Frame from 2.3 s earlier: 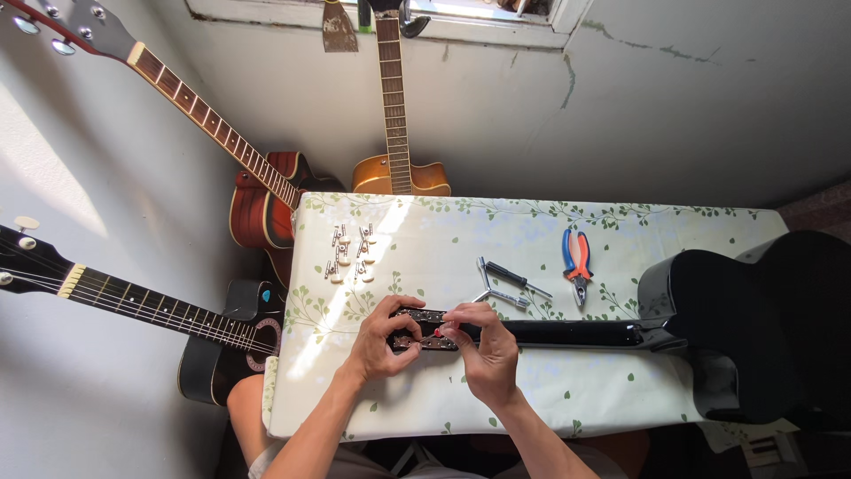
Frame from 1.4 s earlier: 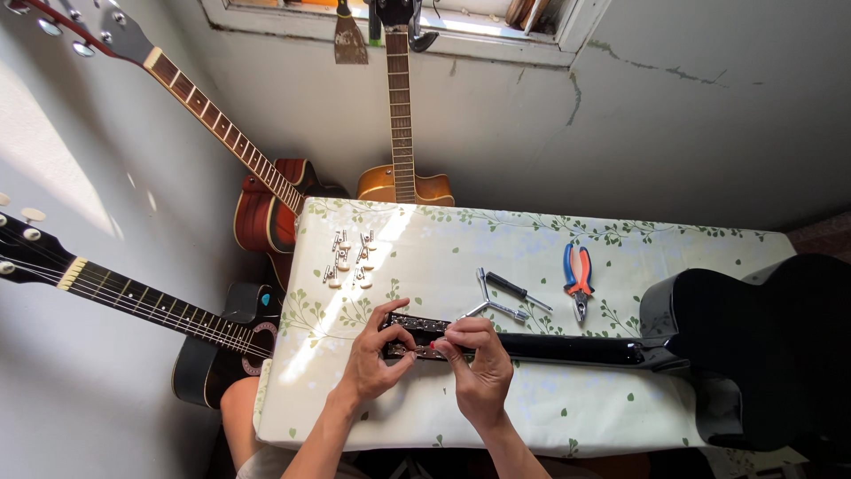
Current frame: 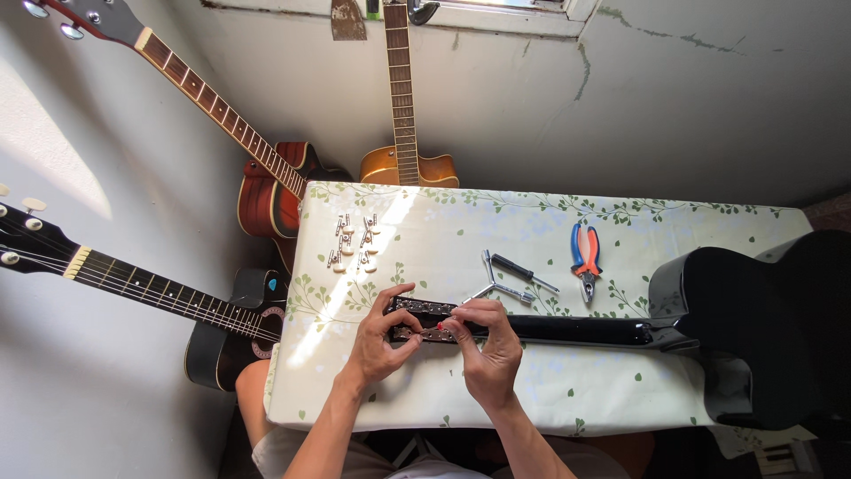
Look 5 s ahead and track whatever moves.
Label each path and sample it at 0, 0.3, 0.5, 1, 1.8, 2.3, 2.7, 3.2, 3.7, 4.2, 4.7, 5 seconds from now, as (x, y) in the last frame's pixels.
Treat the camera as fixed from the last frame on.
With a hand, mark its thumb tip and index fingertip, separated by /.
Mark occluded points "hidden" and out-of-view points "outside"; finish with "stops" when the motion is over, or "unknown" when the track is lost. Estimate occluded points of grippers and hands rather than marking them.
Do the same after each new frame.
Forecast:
right hand: (449, 320)/(457, 316) (446, 326)/(455, 320) (453, 320)/(458, 315) (456, 320)/(457, 313) (453, 326)/(459, 318) (455, 326)/(465, 319) stops

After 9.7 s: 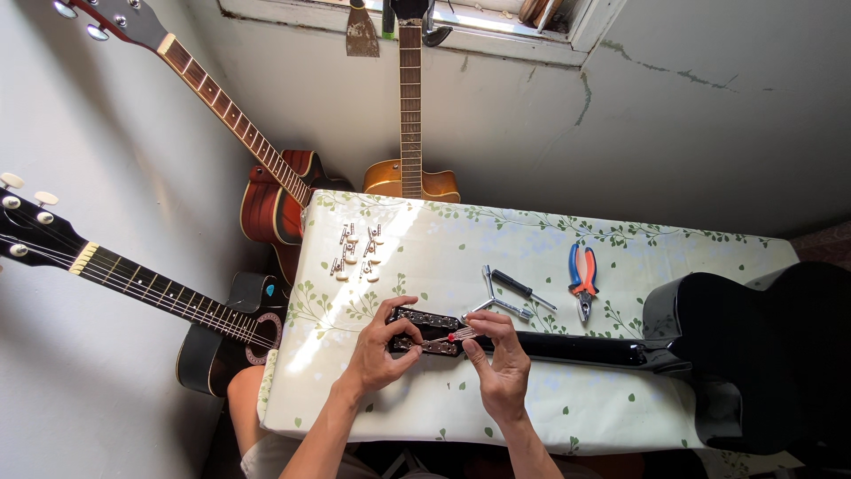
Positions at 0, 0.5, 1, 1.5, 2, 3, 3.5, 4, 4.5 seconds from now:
small screwdriver with clear and red handle: (452, 337) (452, 341) (453, 338) hidden hidden (509, 375) (485, 355) (434, 327) (428, 324)
left hand: (418, 349)/(418, 344) (417, 349)/(419, 345) (417, 350)/(419, 344) (420, 348)/(420, 345) (419, 346)/(416, 341) (390, 336)/(380, 311) (393, 338)/(391, 321) (398, 342)/(397, 346) (397, 343)/(394, 348)
right hand: (466, 341)/(471, 326) (466, 341)/(474, 336) (476, 340)/(470, 332) (508, 341)/(503, 335) (510, 345)/(504, 337) (518, 341)/(513, 333) (493, 337)/(493, 321) (446, 323)/(449, 311) (440, 322)/(441, 309)

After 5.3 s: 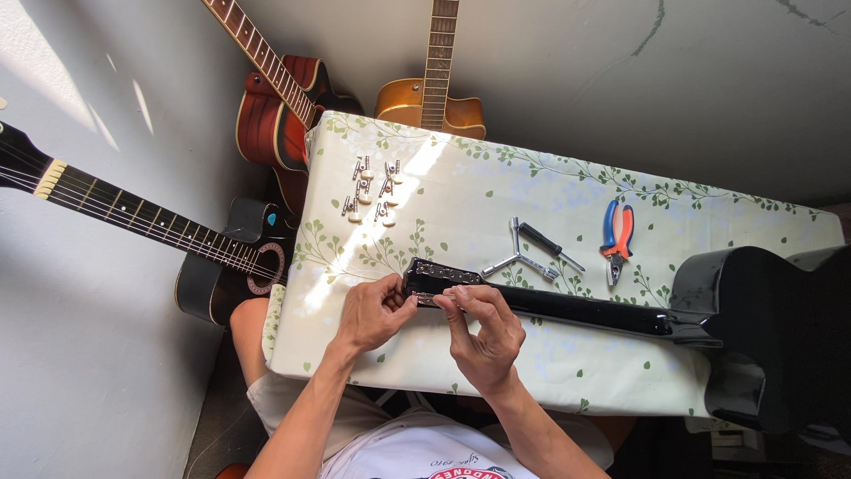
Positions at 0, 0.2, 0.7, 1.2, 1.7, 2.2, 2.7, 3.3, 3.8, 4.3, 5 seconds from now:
small screwdriver with clear and red handle: (447, 298) (440, 297) (426, 296) (446, 298) stops
right hand: (441, 299)/(448, 292) (444, 298)/(451, 297) (432, 310)/(425, 296) (458, 298)/(458, 295) (466, 290)/(463, 289) (463, 294)/(466, 291) stops

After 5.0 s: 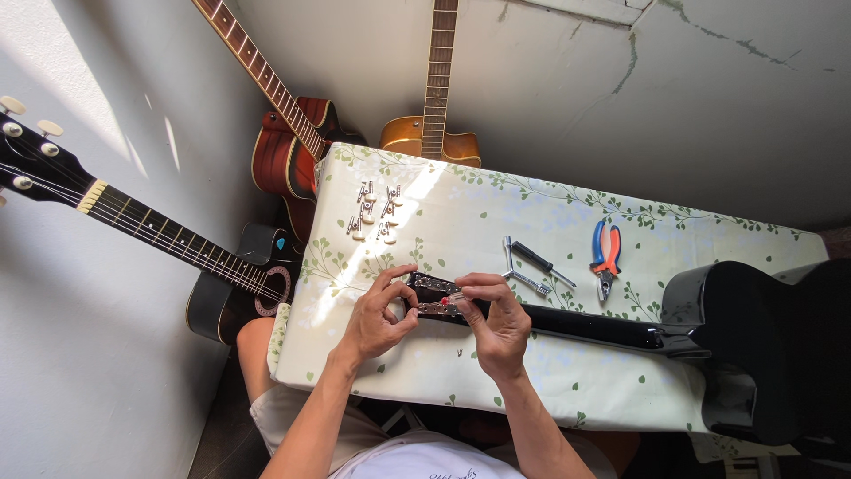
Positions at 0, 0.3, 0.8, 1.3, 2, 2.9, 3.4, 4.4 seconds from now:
right hand: (458, 299)/(462, 294) (459, 298)/(463, 293) (463, 295)/(465, 288) (466, 296)/(466, 290) (465, 300)/(469, 293) (460, 308)/(460, 294) (456, 289)/(451, 280) (453, 295)/(449, 285)

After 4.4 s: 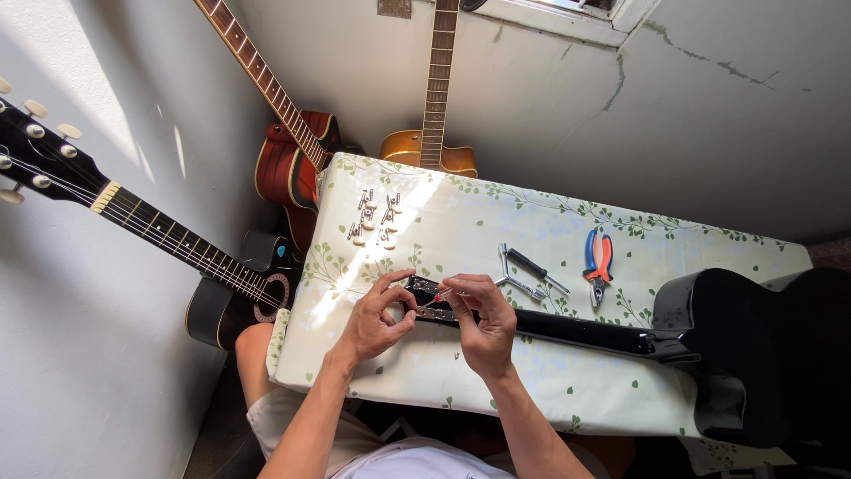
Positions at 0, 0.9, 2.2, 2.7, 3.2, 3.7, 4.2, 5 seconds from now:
small screwdriver with clear and red handle: (437, 298) (441, 303) (445, 299) (445, 301) (446, 301) (447, 302) (451, 305) (463, 305)
right hand: (451, 294)/(447, 283) (454, 298)/(454, 289) (460, 294)/(456, 284) (457, 298)/(457, 286) (458, 295)/(462, 285) (456, 298)/(465, 288) (459, 300)/(469, 291) (478, 304)/(484, 295)

